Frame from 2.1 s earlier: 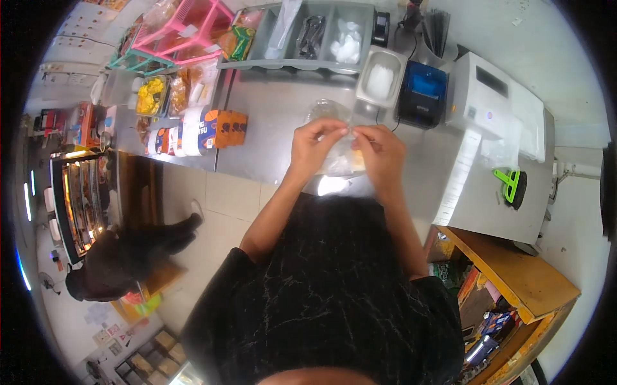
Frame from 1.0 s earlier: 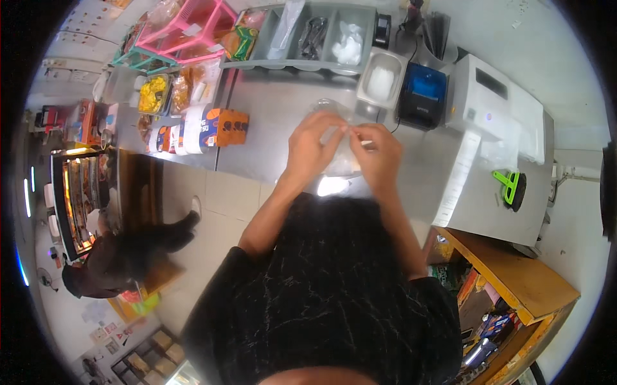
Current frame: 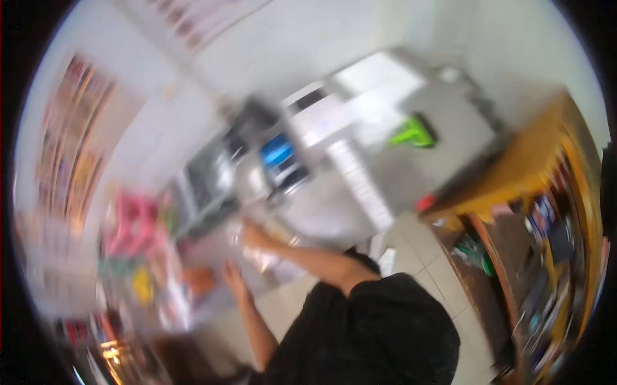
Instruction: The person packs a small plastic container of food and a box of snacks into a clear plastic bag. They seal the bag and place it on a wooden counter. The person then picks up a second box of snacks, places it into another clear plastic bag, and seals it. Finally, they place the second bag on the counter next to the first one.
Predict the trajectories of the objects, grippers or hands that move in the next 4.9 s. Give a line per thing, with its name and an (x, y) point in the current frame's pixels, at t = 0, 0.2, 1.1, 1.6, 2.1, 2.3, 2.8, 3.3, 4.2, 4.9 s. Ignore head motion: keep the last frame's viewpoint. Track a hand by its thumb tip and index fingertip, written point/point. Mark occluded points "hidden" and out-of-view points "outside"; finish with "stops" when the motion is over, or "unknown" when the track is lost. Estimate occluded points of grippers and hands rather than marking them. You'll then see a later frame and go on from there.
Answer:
clear plastic bag with snack box and cup: (258, 245) (273, 243) (538, 316) hidden hidden hidden hidden hidden hidden hidden
left hand: (232, 263)/(230, 260) (253, 258)/(257, 252) (514, 322)/(519, 300) unknown
right hand: (239, 235)/(236, 221) (251, 241)/(252, 225) (552, 321)/(551, 315) unknown

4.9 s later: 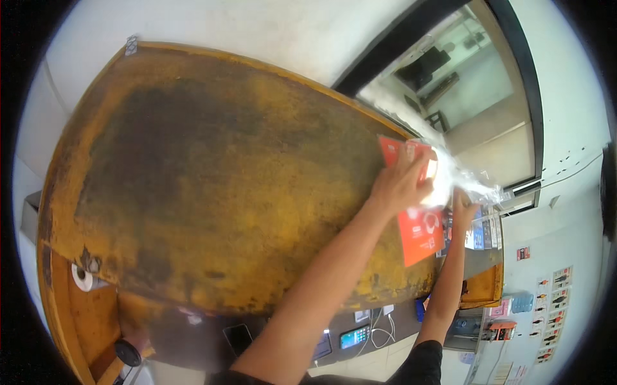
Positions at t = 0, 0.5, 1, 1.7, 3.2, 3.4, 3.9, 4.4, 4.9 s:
clear plastic bag with snack box and cup: (445, 178) (449, 180) (432, 175) (414, 160) (313, 92) (310, 88) (312, 95) (321, 99) (321, 99)
red menu flyer: (416, 214) (416, 214) (416, 214) (416, 214) (416, 214) (416, 214) (414, 202) (435, 250) hidden
left hand: (426, 180)/(427, 157) (431, 174)/(422, 150) (409, 154)/(410, 133) (396, 150)/(378, 113) (265, 133)/(279, 97) (281, 135)/(285, 97) (278, 136)/(280, 83) outside outside
right hand: (457, 191)/(473, 195) (458, 191)/(477, 196) (456, 191)/(474, 195) (446, 176)/(464, 179) (342, 105)/(375, 101) (333, 98)/(372, 89) (390, 212)/(396, 194) (402, 236)/(406, 219) outside

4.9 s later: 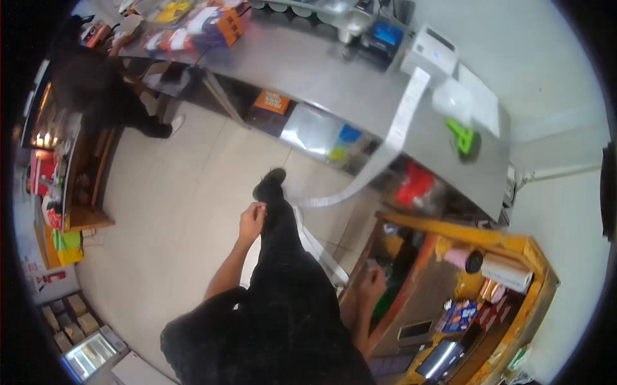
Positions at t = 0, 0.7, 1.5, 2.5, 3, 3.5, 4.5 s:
blue and orange snack box with receipt: (218, 26) (218, 17) (302, 17) (328, 69) stops
left hand: (262, 205)/(262, 204) (209, 22)/(210, 32) (298, 25)/(293, 21) (243, 177)/(250, 176) (330, 210)/(331, 205) (289, 202)/(285, 204) unknown
right hand: (371, 271)/(374, 265) (290, 159)/(296, 159) (297, 192)/(302, 195) (286, 318)/(284, 316) (268, 291)/(267, 291) (302, 304)/(297, 303) outside

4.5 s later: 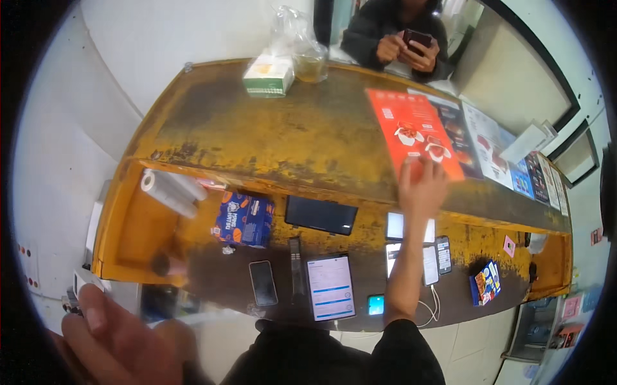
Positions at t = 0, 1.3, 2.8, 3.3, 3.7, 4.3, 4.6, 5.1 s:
right hand: (408, 163)/(423, 159) (410, 154)/(418, 151) (169, 355)/(172, 349) (113, 370)/(115, 367) (109, 371)/(111, 368) (100, 361)/(100, 357) (96, 347)/(88, 340) (111, 367)/(102, 360)

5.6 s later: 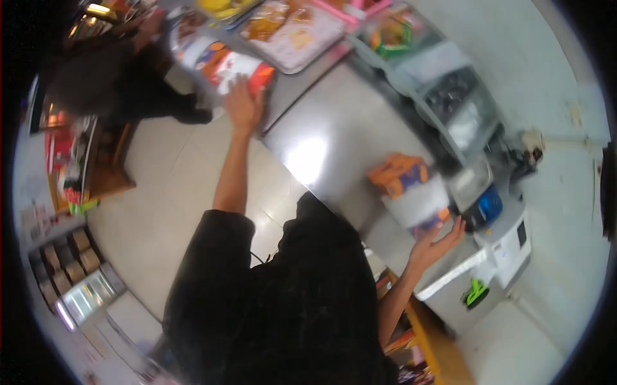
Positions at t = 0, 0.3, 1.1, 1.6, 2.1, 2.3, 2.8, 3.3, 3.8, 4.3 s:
blue and orange snack box with receipt: (413, 194) (411, 196) (373, 146) stops
empty clear plastic bag: (490, 267) (490, 267) (490, 267) (482, 258) (487, 265) (491, 267) (489, 270) (458, 302) (438, 282) (434, 274)
left hand: (262, 89)/(242, 75) (268, 91)/(249, 77) (368, 222)/(365, 218) (449, 281)/(454, 273) (458, 284)/(458, 274) (465, 285)/(465, 278) (480, 262)/(477, 254) (457, 268)/(468, 285) (417, 251)/(417, 247) (412, 237)/(410, 237)
right hand: (439, 221)/(459, 216) (435, 221)/(426, 208) (464, 275)/(460, 272) (472, 266)/(476, 261) (473, 275)/(475, 270) (479, 273)/(480, 272) (470, 288)/(470, 287) (483, 304)/(483, 304) (473, 287)/(476, 282) (460, 289)/(460, 285)

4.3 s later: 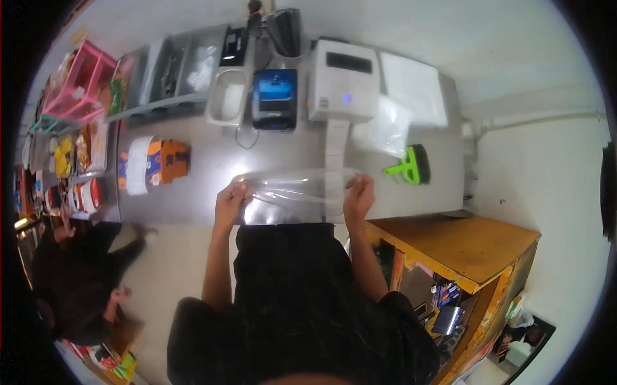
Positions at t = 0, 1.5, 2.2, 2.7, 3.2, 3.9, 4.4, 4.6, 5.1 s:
empty clear plastic bag: (297, 194) (339, 172) (280, 169) (300, 188) (300, 220) (251, 182) (218, 179) (250, 160) (245, 172)
left hand: (244, 186)/(249, 187) (282, 179)/(281, 176) (292, 138)/(291, 125) (268, 183)/(265, 178) (309, 198)/(307, 210) (245, 186)/(239, 190) (181, 176)/(180, 182) (199, 165)/(193, 174) (200, 167)/(196, 159)
right hand: (358, 178)/(356, 175) (372, 147)/(365, 144) (299, 157)/(297, 158) (307, 166)/(311, 150) (308, 196)/(306, 194) (277, 159)/(274, 156) (274, 179)/(268, 160) (326, 122)/(333, 120) (307, 160)/(311, 141)

